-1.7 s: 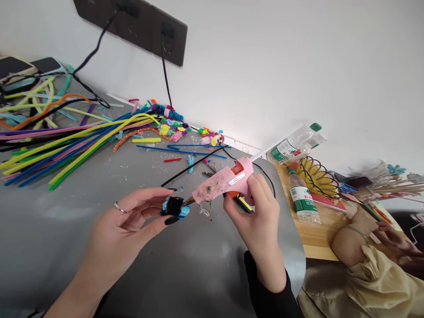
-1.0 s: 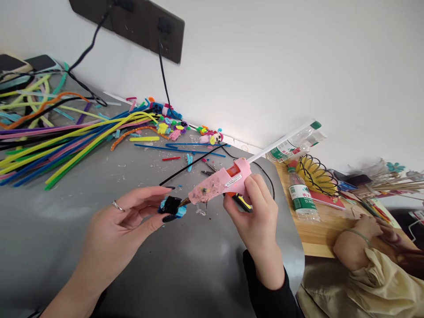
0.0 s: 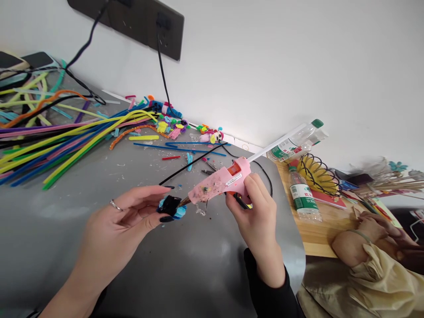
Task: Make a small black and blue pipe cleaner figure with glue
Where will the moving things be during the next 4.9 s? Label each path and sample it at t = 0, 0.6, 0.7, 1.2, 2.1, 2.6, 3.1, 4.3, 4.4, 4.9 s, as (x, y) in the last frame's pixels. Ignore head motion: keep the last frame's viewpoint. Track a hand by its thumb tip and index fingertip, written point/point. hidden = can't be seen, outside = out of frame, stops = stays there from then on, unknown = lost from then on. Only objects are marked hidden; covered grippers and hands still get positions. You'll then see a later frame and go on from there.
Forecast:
pink hot glue gun: (221, 181) (223, 182) (223, 182) (223, 181) (224, 182) (225, 183) (222, 183) (251, 160) stops
black and blue pipe cleaner figure: (172, 207) (172, 207) (172, 207) (172, 207) (173, 208) (172, 209) (173, 211) (154, 196) (150, 197) (144, 196)
black pipe cleaner: (192, 163) (192, 163) (192, 163) (192, 163) (192, 163) (192, 163) (192, 163) (189, 163) (187, 164) (180, 167)
left hand: (164, 209)/(165, 193) (163, 208)/(166, 193) (162, 208)/(165, 193) (164, 208)/(165, 192) (168, 209)/(169, 197) (165, 209)/(165, 198) (168, 209)/(168, 200) (148, 200)/(142, 187) (145, 202)/(139, 187) (137, 194)/(139, 181)
right hand: (233, 188)/(241, 205) (235, 188)/(239, 202) (235, 188)/(237, 200) (235, 187)/(239, 202) (235, 188)/(243, 206) (233, 191)/(246, 206) (228, 193)/(238, 206) (192, 168)/(185, 167) (185, 168)/(181, 171) (205, 169)/(197, 176)

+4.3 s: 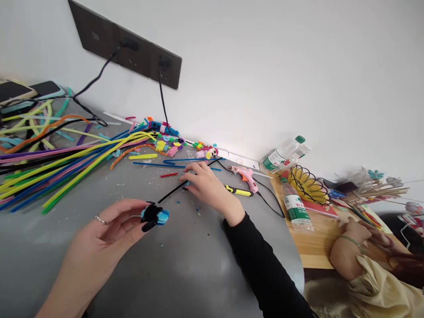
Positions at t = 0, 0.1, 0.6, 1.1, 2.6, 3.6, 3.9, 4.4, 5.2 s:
black and blue pipe cleaner figure: (155, 215) (150, 215) (146, 215) (158, 226) (163, 216) (164, 216) (165, 214) (167, 215) (170, 218)
black pipe cleaner: (187, 181) (186, 182) (185, 192) (190, 226) (202, 223) (205, 222) (206, 222) (209, 222) (207, 226)
left hand: (149, 219)/(143, 206) (146, 221)/(140, 206) (139, 214)/(140, 201) (159, 224)/(153, 206) (157, 219)/(159, 202) (165, 224)/(163, 201) (167, 223)/(163, 199) (169, 223)/(166, 200) (168, 225)/(167, 207)
right hand: (190, 184)/(183, 184) (183, 185)/(179, 188) (203, 187)/(196, 194) (192, 215)/(196, 227) (191, 219)/(193, 230) (193, 219)/(199, 232) (193, 220)/(198, 231) (189, 223)/(185, 221) (188, 223)/(190, 233)

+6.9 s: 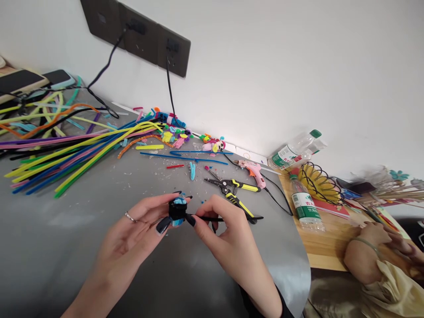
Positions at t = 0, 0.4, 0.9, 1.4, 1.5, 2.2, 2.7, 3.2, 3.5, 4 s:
black and blue pipe cleaner figure: (178, 210) (177, 211) (176, 211) (178, 210) (178, 210) (176, 215) (176, 216) (177, 218) (179, 219) (182, 219)
left hand: (163, 218)/(173, 197) (167, 219)/(174, 197) (169, 217)/(174, 197) (169, 217)/(174, 196) (169, 217)/(174, 197) (161, 217)/(173, 200) (171, 218)/(181, 196) (174, 220)/(183, 196) (175, 223)/(184, 201) (173, 225)/(187, 199)
right hand: (195, 216)/(198, 227) (194, 217)/(197, 227) (194, 217)/(197, 228) (194, 216)/(197, 226) (195, 216)/(197, 226) (190, 219)/(195, 229) (189, 220)/(193, 224) (188, 221)/(196, 222) (189, 224)/(192, 221) (188, 226)/(194, 221)

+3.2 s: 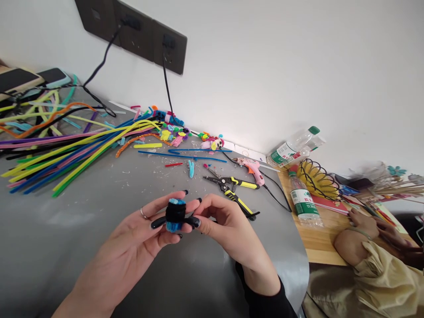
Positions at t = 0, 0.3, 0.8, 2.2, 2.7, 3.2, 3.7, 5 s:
left hand: (172, 217)/(181, 193) (173, 220)/(182, 198) (171, 221)/(185, 196) (171, 214)/(181, 197) (162, 209)/(175, 197) (177, 209)/(178, 202) (171, 205)/(175, 200) (174, 203)/(175, 196)
right hand: (186, 218)/(194, 219) (186, 221)/(190, 218) (186, 222)/(192, 218) (183, 221)/(192, 218) (182, 217)/(194, 218) (180, 220)/(188, 225) (187, 221)/(187, 225) (174, 221)/(182, 208)

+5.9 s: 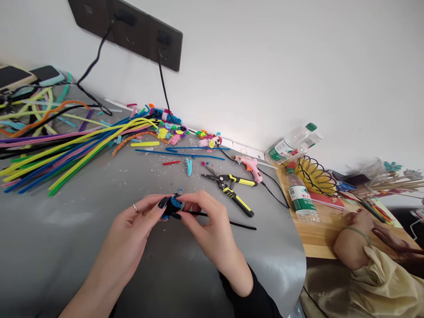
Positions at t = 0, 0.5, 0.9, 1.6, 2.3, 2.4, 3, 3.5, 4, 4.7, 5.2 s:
left hand: (168, 199)/(169, 199) (174, 208)/(169, 201) (173, 204)/(165, 204) (170, 198)/(171, 200) (164, 200)/(170, 196) (163, 200)/(170, 196) (167, 204)/(174, 199) (175, 213)/(175, 198) (176, 214)/(175, 200) (170, 208)/(175, 195) (165, 202)/(175, 195)
right hand: (179, 210)/(172, 202) (178, 211)/(167, 203) (172, 214)/(163, 205) (176, 213)/(172, 223) (180, 210)/(181, 215) (181, 209)/(188, 213) (191, 210)/(195, 218) (188, 210)/(193, 217) (182, 210)/(192, 214) (182, 210)/(190, 213) (185, 210)/(188, 214)

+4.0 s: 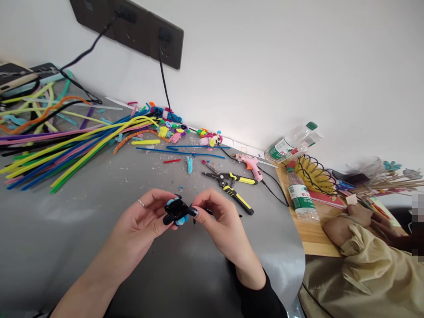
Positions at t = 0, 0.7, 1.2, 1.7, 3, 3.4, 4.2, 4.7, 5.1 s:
black and blue pipe cleaner figure: (177, 211) (174, 207) (176, 206) (172, 203) (176, 201) (177, 201) (177, 200) (181, 200) (177, 201)
left hand: (178, 211)/(177, 198) (172, 204)/(176, 193) (167, 199)/(176, 192) (174, 199)/(173, 191) (175, 196)/(174, 187) (175, 195)/(175, 187) (177, 196)/(175, 185) (177, 197)/(177, 193) (184, 205)/(177, 199)
right hand: (184, 206)/(193, 211) (183, 207)/(191, 210) (186, 207)/(189, 211) (188, 209)/(187, 212) (187, 212)/(184, 218) (187, 211)/(186, 215) (189, 208)/(189, 213) (190, 210)/(187, 216) (187, 211)/(185, 217)

